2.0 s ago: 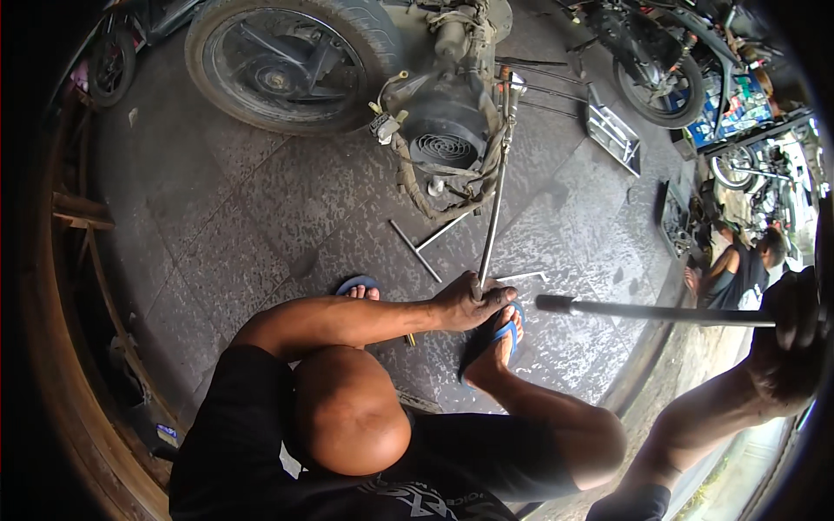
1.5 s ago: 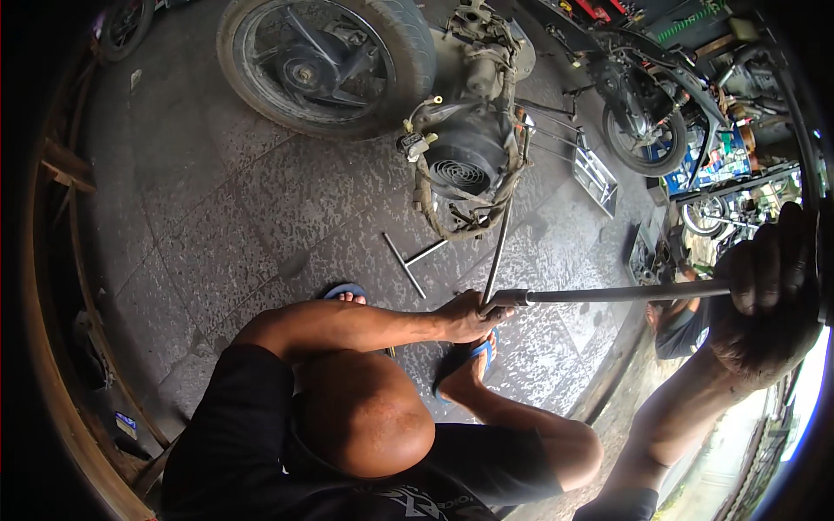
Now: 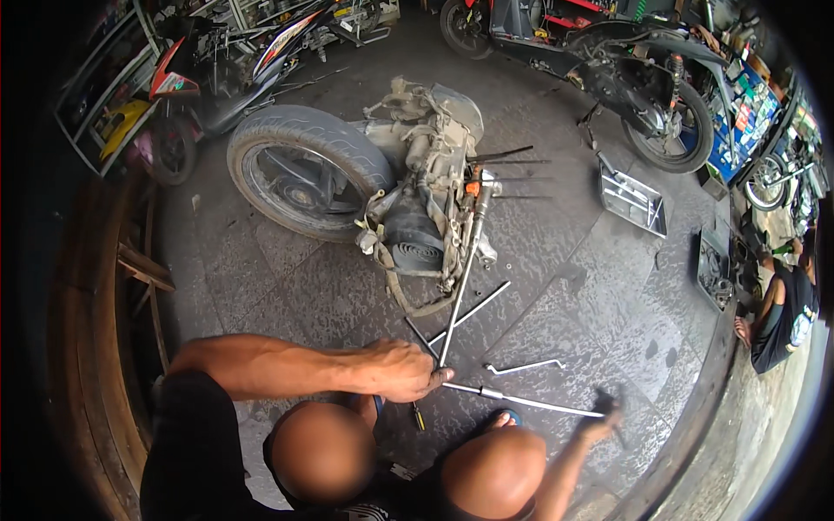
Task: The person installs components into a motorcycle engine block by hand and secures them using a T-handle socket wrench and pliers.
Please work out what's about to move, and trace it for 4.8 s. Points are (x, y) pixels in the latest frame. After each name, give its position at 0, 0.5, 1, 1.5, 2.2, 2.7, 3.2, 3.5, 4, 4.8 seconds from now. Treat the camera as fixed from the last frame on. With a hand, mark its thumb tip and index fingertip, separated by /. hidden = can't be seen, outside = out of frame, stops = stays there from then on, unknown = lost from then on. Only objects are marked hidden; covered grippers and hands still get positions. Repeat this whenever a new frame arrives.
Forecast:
T-handle socket wrench with long chrome socket: (457, 302) (467, 335) (468, 306) (467, 298) (457, 287) (455, 321) (462, 307) (464, 306) (464, 308) (460, 325)
long steel T-handle socket wrench: (547, 405) (572, 430) (524, 414) (493, 387) (545, 404) (568, 425) (536, 422) (481, 427) (455, 348) (420, 333)
left hand: (451, 375)/(404, 380) (452, 402)/(425, 400) (451, 377)/(451, 377) (453, 359)/(452, 359) (449, 367)/(431, 366) (437, 393)/(426, 383) (455, 371)/(445, 373) (453, 370)/(448, 374) (454, 355)/(452, 366) (457, 346)/(456, 360)
right hand: (616, 402)/(619, 386) (678, 407)/(677, 392) (774, 307)/(766, 261) (756, 247)/(742, 193) (618, 396)/(614, 386) (668, 400)/(661, 386) (758, 331)/(751, 287) (756, 304)/(747, 252) (496, 182)/(472, 131) (321, 185)/(330, 157)

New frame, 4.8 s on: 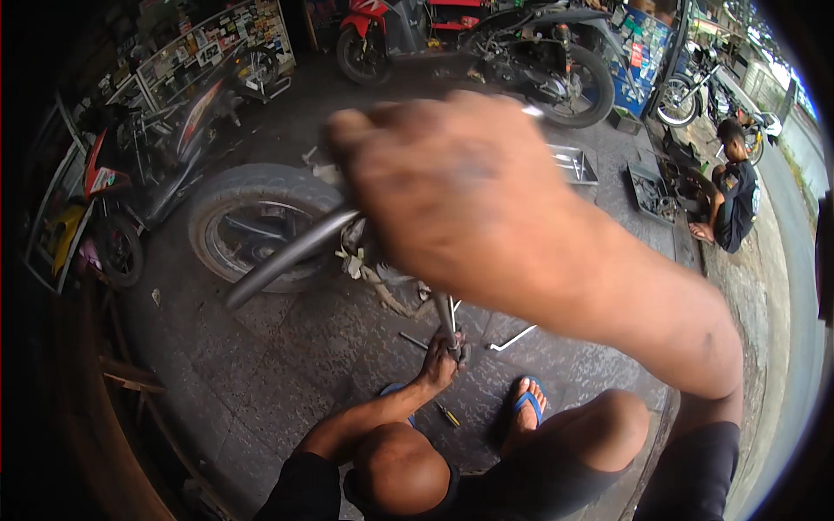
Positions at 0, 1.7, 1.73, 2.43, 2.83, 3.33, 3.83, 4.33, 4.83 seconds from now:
T-handle socket wrench with long chrome socket: (451, 315) (469, 341) (472, 339) (479, 330) stops
long steel T-handle socket wrench: (440, 302) (547, 282) (549, 285) (541, 279) stops
left hand: (457, 333)/(461, 345) (456, 385)/(446, 377) (459, 383)/(449, 375) (496, 369)/(472, 348) (484, 366)/(473, 350) (485, 392)/(455, 393) (415, 441)/(416, 447) (376, 365)/(388, 366) (496, 313)/(491, 315)
right hand: (373, 183)/(368, 167) (594, 286)/(599, 298) (594, 288)/(601, 296) (547, 221)/(565, 214) (544, 216)/(563, 209) (547, 219)/(560, 205) (540, 211)/(560, 209) (539, 212)/(558, 207) (516, 252)/(510, 260)

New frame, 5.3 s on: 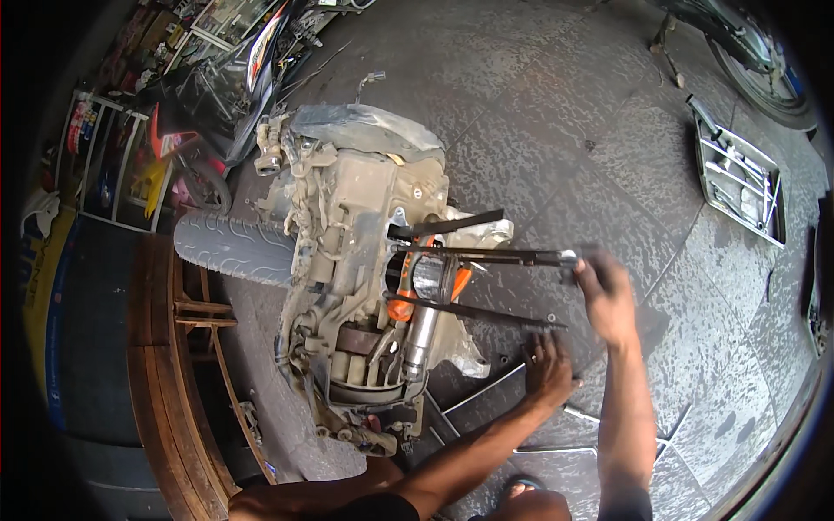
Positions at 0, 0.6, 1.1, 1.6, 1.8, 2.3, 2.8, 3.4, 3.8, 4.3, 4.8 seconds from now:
T-handle socket wrench with long chrome socket: (507, 424) (507, 424) (507, 424) (507, 424) (507, 424) (507, 424) (507, 424) (507, 424) (508, 423) (521, 418) (462, 445)
long steel T-handle socket wrench: (593, 419) (593, 419) (593, 419) (593, 419) (593, 419) (593, 419) (593, 419) (619, 424) (616, 447) outside outside
left hand: (580, 379)/(553, 328) (581, 358)/(561, 329) (581, 361)/(562, 331) (582, 362)/(565, 333) (582, 362)/(565, 334) (577, 366)/(563, 338) (578, 376)/(553, 329) (575, 370)/(549, 320) (507, 435)/(501, 424) (507, 429)/(497, 412) (458, 456)/(467, 451)
right hand: (579, 262)/(573, 258) (460, 256)/(443, 252) (461, 261)/(450, 255) (463, 266)/(451, 258) (466, 269)/(451, 261) (455, 262)/(441, 257) (617, 293)/(611, 284) (654, 449)/(663, 431) (634, 483)/(637, 477) outside outside

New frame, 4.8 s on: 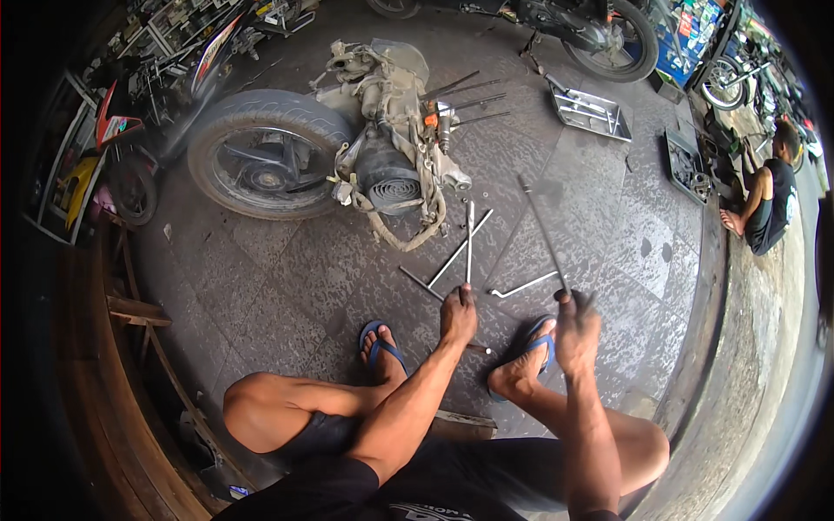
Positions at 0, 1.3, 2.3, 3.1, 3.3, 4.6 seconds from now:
T-handle socket wrench with long chrome socket: (469, 267) (450, 226) (473, 211) (458, 170) (448, 143) (441, 224)
long steel T-handle socket wrench: (546, 241) (590, 256) (276, 292) (186, 263) (183, 243) (622, 288)
left hand: (468, 283)/(469, 294) (445, 232)/(455, 246) (469, 220)/(475, 237) (465, 233)/(479, 254) (462, 241)/(478, 262) (451, 277)/(428, 291)
right hand: (566, 294)/(560, 303) (639, 336)/(624, 337) (374, 216)/(421, 164) (214, 296)/(214, 288) (208, 267)/(212, 261) (669, 258)/(667, 237)

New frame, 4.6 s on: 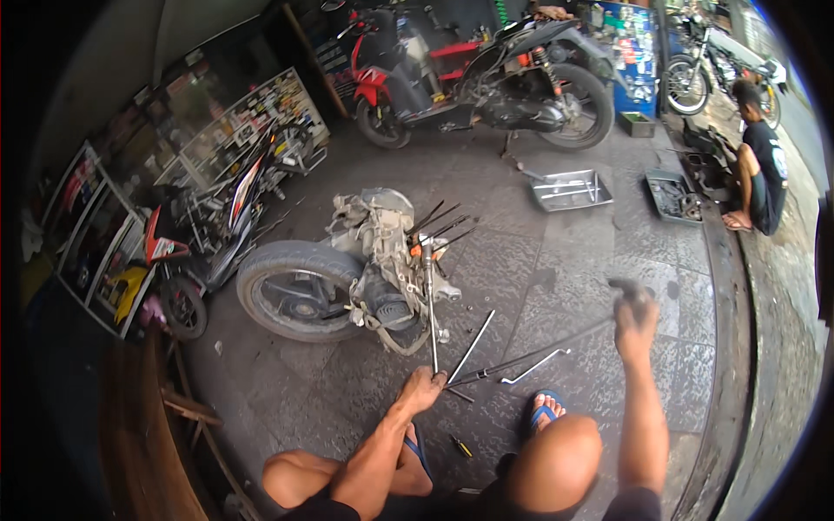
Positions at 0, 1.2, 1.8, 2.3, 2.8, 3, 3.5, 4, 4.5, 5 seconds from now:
T-handle socket wrench with long chrome socket: (434, 332) (437, 333) (436, 325) (434, 327) (426, 282) (426, 265) (428, 330) (432, 326) (442, 336) (434, 330)
long steel T-handle socket wrench: (547, 346) (521, 319) (469, 314) (425, 317) (269, 271) (268, 261) (543, 326) (550, 376) (539, 323) (446, 313)
left hand: (447, 372)/(431, 386) (455, 373)/(455, 384) (452, 367)/(459, 376) (443, 372)/(449, 379) (438, 369)/(444, 380) (437, 365)/(443, 377) (439, 366)/(432, 379) (450, 395)/(444, 399) (454, 378)/(454, 381) (445, 370)/(454, 380)
right hand: (619, 303)/(613, 285) (579, 210)/(564, 204) (485, 193)/(485, 191) (440, 229)/(425, 216) (267, 308)/(256, 312) (269, 300)/(264, 303) (606, 264)/(605, 232) (600, 342)/(592, 335) (593, 212)/(585, 198) (475, 208)/(438, 181)

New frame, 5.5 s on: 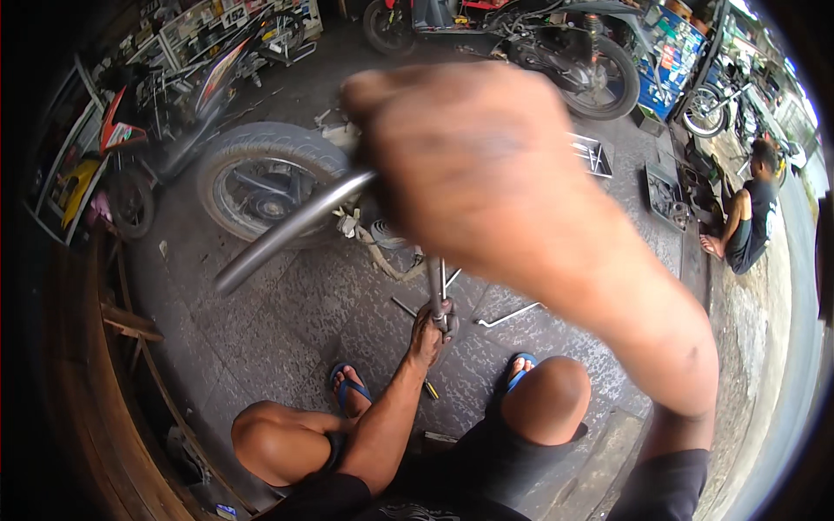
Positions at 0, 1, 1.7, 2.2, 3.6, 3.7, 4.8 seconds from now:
T-handle socket wrench with long chrome socket: (442, 280) (432, 248) (444, 266) (442, 264) (455, 264) (455, 265) (450, 202)
long steel T-handle socket wrench: (433, 267) (575, 275) (556, 314) (587, 271) (442, 247) (440, 249) (310, 132)
left hand: (447, 300)/(451, 312) (436, 298)/(429, 310) (447, 316)/(432, 324) (449, 307)/(445, 317) (467, 316)/(467, 323) (467, 317)/(466, 324) (462, 299)/(461, 305)
right hand: (383, 132)/(388, 122) (645, 229)/(664, 184) (617, 293)/(610, 279) (663, 198)/(653, 172) (445, 109)/(411, 72) (446, 108)/(411, 71) (266, 237)/(254, 217)

